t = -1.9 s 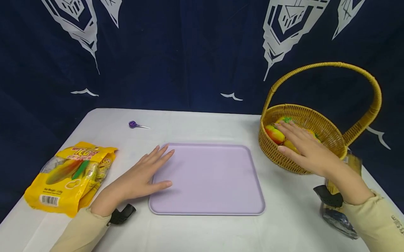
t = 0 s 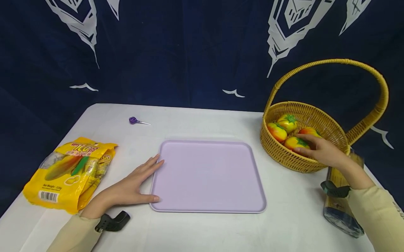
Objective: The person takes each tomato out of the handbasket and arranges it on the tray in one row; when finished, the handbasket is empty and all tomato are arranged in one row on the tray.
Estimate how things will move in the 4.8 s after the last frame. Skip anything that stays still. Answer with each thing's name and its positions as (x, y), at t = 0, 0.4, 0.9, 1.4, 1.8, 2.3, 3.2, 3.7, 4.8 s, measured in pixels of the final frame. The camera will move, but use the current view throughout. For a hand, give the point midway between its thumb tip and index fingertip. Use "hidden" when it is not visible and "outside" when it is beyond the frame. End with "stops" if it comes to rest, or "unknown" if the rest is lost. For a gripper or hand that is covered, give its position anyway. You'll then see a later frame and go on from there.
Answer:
red and yellow tomato: (296, 145) (296, 145) (295, 145) (304, 137) (269, 123) (193, 136) (173, 144) stops
right hand: (300, 141) (298, 142) (297, 142) (306, 131) (271, 117) (194, 132) (175, 139) (187, 132) (290, 114)

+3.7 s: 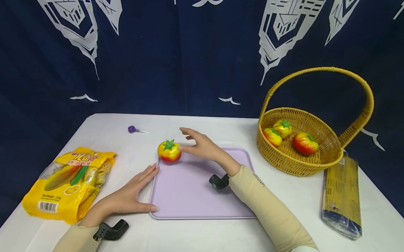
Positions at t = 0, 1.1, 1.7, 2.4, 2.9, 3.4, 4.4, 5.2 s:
red and yellow tomato: (272, 137) (272, 137) (272, 137) (271, 137) (272, 136) (272, 136) (273, 113) (195, 150)
right hand: (184, 138) (284, 119) (285, 125) (277, 134) (274, 134) (273, 134) (275, 111) (196, 150)

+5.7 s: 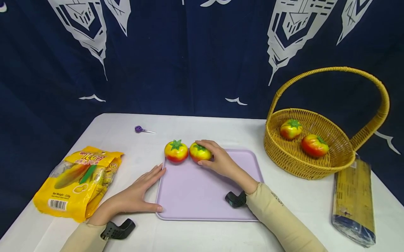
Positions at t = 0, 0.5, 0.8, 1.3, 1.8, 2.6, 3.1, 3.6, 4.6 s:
right hand: (201, 152) (201, 152) (202, 152) (208, 148) (246, 127) (325, 121) unknown

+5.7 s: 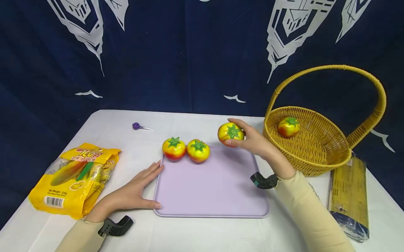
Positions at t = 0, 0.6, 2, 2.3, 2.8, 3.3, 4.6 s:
red and yellow tomato: (231, 134) (223, 151) stops
right hand: (232, 130) (224, 147) (249, 125) (276, 106) (301, 101) (303, 110) (292, 121)

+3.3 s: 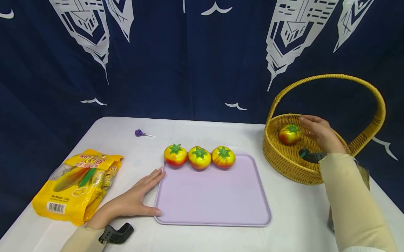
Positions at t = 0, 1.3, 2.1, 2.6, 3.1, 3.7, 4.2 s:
red and yellow tomato: (290, 134) (288, 135) (288, 136) (294, 127) (287, 119) (258, 136) (249, 159)
right hand: (303, 117) (292, 127) (290, 132) (295, 123) (291, 115) (264, 130) (255, 150)

